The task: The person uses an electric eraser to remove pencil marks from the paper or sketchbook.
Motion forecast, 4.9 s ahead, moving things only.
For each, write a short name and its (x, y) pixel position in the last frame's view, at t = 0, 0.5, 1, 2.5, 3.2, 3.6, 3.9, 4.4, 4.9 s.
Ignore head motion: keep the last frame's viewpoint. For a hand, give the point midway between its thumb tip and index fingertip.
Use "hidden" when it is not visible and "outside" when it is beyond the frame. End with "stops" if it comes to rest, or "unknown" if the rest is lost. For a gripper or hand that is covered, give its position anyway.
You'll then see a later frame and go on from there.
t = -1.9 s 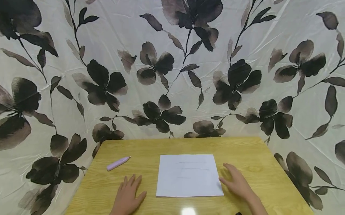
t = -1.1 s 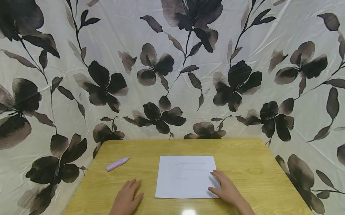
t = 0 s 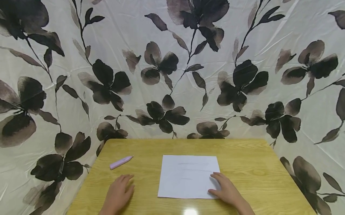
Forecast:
light purple electric eraser: (121, 162) (121, 162) (122, 162) (124, 162) (123, 162) (126, 164) (128, 167) (129, 165) (130, 161)
left hand: (130, 179) (120, 167) (119, 161) (121, 161) (119, 161) (123, 163) (125, 165) (127, 163) (127, 155)

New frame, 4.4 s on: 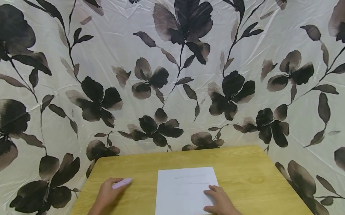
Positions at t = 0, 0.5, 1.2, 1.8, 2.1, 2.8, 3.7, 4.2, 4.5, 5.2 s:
light purple electric eraser: (122, 183) (124, 178) (122, 182) (130, 181) (137, 179) (146, 182) (148, 182) (150, 181) (154, 181) (154, 174)
left hand: (121, 181) (120, 172) (116, 178) (126, 177) (134, 176) (144, 180) (146, 178) (148, 178) (151, 178) (152, 172)

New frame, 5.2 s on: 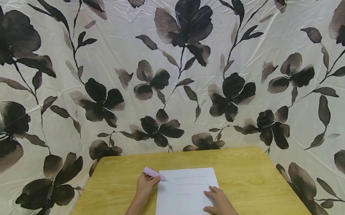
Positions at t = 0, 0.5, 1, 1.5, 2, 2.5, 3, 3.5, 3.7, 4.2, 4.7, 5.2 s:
light purple electric eraser: (155, 174) (157, 172) (160, 171) (163, 170) stops
left hand: (152, 172) (154, 171) (157, 169) (160, 169) stops

